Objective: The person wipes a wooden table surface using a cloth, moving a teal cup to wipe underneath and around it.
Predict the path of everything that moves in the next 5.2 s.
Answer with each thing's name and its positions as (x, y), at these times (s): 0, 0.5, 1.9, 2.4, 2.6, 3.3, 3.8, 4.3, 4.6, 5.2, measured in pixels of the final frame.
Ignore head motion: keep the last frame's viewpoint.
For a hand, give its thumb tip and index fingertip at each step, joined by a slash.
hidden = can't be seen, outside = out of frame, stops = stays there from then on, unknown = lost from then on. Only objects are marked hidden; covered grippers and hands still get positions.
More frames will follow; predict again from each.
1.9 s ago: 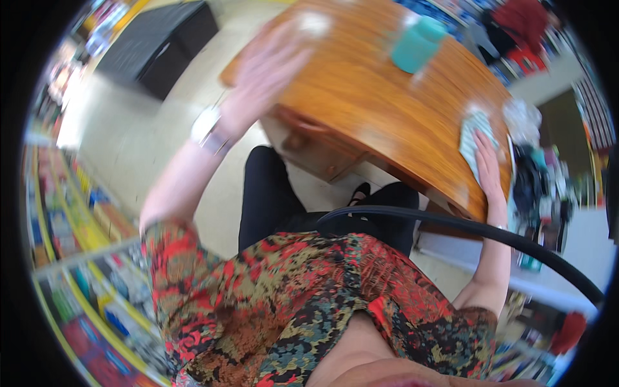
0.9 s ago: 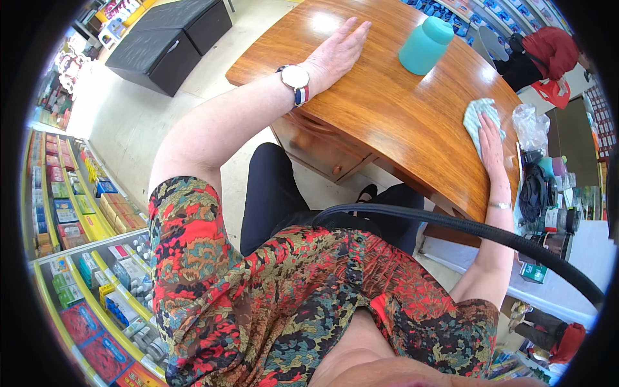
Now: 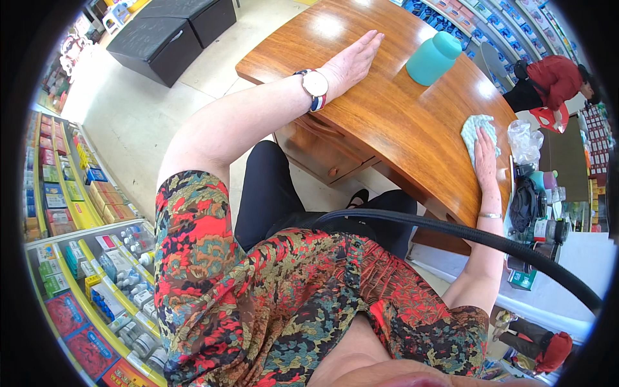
light green striped cloth: (479, 137) (438, 145) (502, 118) (419, 27) (469, 71) (421, 103) (429, 118) (397, 99) (255, 20) (355, 33)
left hand: (347, 69)/(365, 52) (349, 45)/(361, 33) (395, 40)/(392, 30) (397, 37)/(394, 31) (400, 35)/(396, 30) (380, 4)/outside (447, 120)/(432, 79) (379, 103)/(402, 89) (256, 26)/(255, 15) (361, 43)/(360, 26)
right hand: (475, 144)/(474, 129) (432, 159)/(431, 137) (500, 112)/(503, 112) (419, 37)/(417, 26) (468, 73)/(466, 65) (424, 118)/(419, 87) (488, 95)/(473, 88) (490, 98)/(478, 94) (485, 97)/(473, 94) (437, 83)/(464, 70)

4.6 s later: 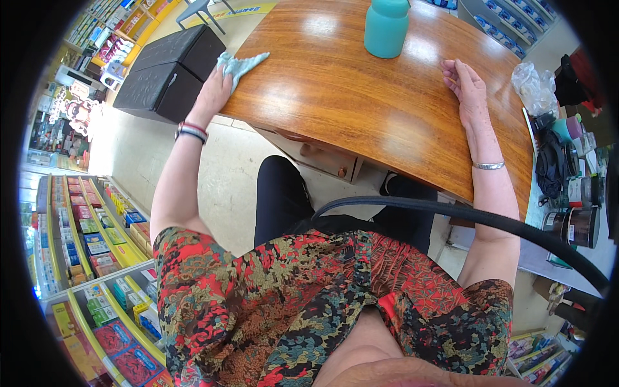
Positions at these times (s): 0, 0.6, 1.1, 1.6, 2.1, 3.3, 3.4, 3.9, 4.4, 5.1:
light green striped cloth: (232, 68) (317, 46) (280, 52) (354, 75) (402, 21) (389, 2) outside (291, 4) (244, 82) (421, 138)
teal lidded cup: (387, 27) (387, 27) (400, 31) (451, 68) (456, 77) stops
left hand: (234, 74)/(231, 63) (324, 54)/(320, 36) (287, 58)/(284, 43) (360, 84)/(368, 60) (409, 22)/(408, 13) (400, 2)/outside outside (290, 8)/(288, 5) (250, 83)/(248, 63) (419, 157)/(439, 133)
right hand: (458, 61)/(446, 62) (401, 66)/(430, 40) (384, 42)/(413, 23) (472, 72)/(465, 57) (482, 77)/(484, 68) (481, 81)/(482, 72) (481, 82)/(482, 73) (480, 78)/(480, 70) (480, 72)/(479, 64) (486, 71)/(485, 64)

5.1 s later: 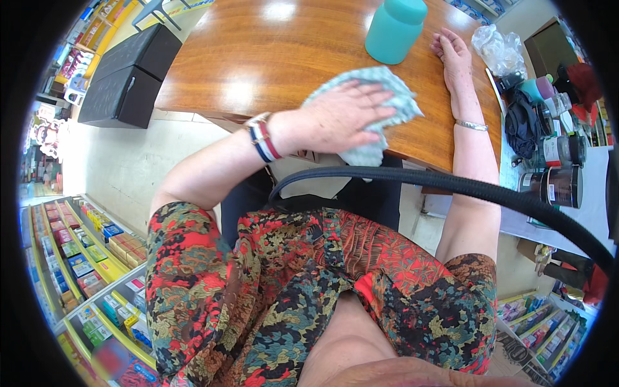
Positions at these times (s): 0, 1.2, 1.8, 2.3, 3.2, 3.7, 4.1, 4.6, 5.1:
light green striped cloth: (369, 108) (317, 83) (391, 91) (401, 92) (466, 50) (467, 64) (489, 124) (440, 114) (449, 88)
left hand: (369, 128)/(390, 101) (315, 87)/(336, 71) (391, 108)/(404, 63) (311, 80)/(325, 66) (303, 91)/(312, 86) (314, 93)/(321, 86) (324, 92)/(331, 84) (324, 88)/(327, 75) (402, 64)/(375, 6)
right hand: (442, 35)/(440, 28) (454, 36)/(451, 30) (412, 84)/(419, 64) (398, 110)/(394, 86) (455, 48)/(457, 39) (456, 63)/(458, 53) (481, 127)/(482, 111) (433, 129)/(430, 105) (442, 97)/(440, 78)

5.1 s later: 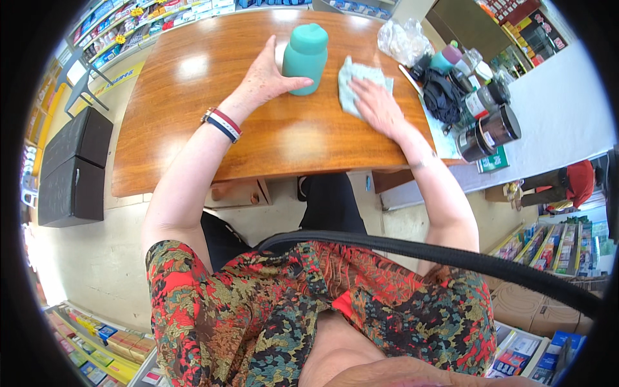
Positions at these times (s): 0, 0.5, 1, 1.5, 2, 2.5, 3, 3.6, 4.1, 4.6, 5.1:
light green striped cloth: (364, 89) (346, 47) (366, 23) (368, 40) (247, 77) (158, 136) (168, 119) (192, 105) (157, 95) (222, 39) (157, 30)
teal lidded cup: (305, 60) (305, 66) (308, 74) (265, 44) (209, 33) (207, 44) (172, 41) (216, 36) (239, 34) stops
left hand: (309, 84)/(270, 35) (307, 85)/(289, 47) (306, 91)/(287, 47) (243, 60)/(225, 31) (212, 50)/(190, 33) (199, 46)/(193, 29) (171, 101)/(153, 80) (199, 121)/(199, 92) (177, 101)/(166, 77) (226, 48)/(236, 32) (164, 27)/(162, 24)
right hand: (359, 100)/(352, 82) (330, 60)/(326, 44) (351, 22)/(354, 15) (355, 38)/(361, 34) (252, 99)/(231, 82) (163, 154)/(146, 146) (190, 44)/(192, 18) (208, 53)/(237, 24) (285, 13)/(296, 15) (308, 36)/(317, 28) (301, 37)/(310, 31)

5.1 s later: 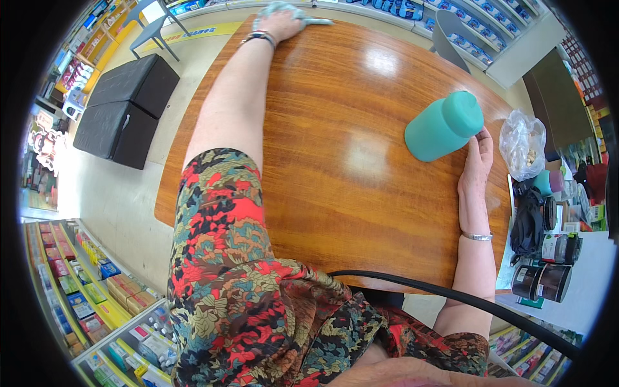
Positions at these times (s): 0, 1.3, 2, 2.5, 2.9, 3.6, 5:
light green striped cloth: (286, 16) (282, 201) (229, 139) (349, 78) (338, 41) (223, 145) (453, 178)
left hand: (298, 18)/(291, 10) (291, 222)/(299, 181) (244, 153)/(241, 121) (361, 93)/(363, 69) (353, 40)/(344, 23) (236, 157)/(226, 128) (452, 130)/(433, 82)
right hand: (472, 132)/(476, 121) (463, 114)/(466, 104) (462, 117)/(465, 106) (464, 121)/(466, 110) (463, 123)/(467, 111) (473, 110)/(476, 102) (443, 193)/(445, 171)

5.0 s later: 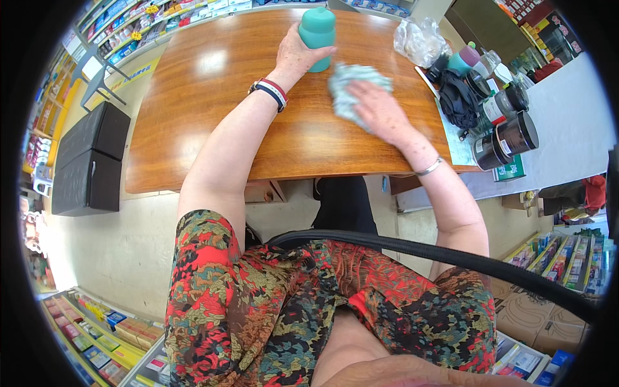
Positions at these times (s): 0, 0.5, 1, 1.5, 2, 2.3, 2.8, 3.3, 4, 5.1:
light green striped cloth: (358, 93) (283, 96) (363, 59) (306, 31) (377, 34) (397, 71) (383, 134) (423, 108) (341, 96) (323, 104)
teal lidded cup: (316, 39) (242, 47) (241, 52) (239, 52) (240, 51) (233, 49) (238, 49) (242, 49) (241, 47) (259, 42)
left hand: (334, 51)/(304, 23) (260, 52)/(236, 36) (256, 56)/(230, 41) (255, 58)/(227, 40) (255, 54)/(231, 41) (251, 51)/(229, 38) (255, 49)/(233, 38) (260, 53)/(238, 35) (257, 57)/(233, 37) (270, 55)/(246, 32)
right hand: (353, 111)/(347, 90) (292, 117)/(275, 99) (356, 69)/(354, 54) (300, 35)/(297, 26) (366, 34)/(372, 27) (388, 77)/(390, 62) (379, 156)/(377, 129) (421, 115)/(418, 96) (344, 113)/(332, 93) (332, 126)/(313, 103)

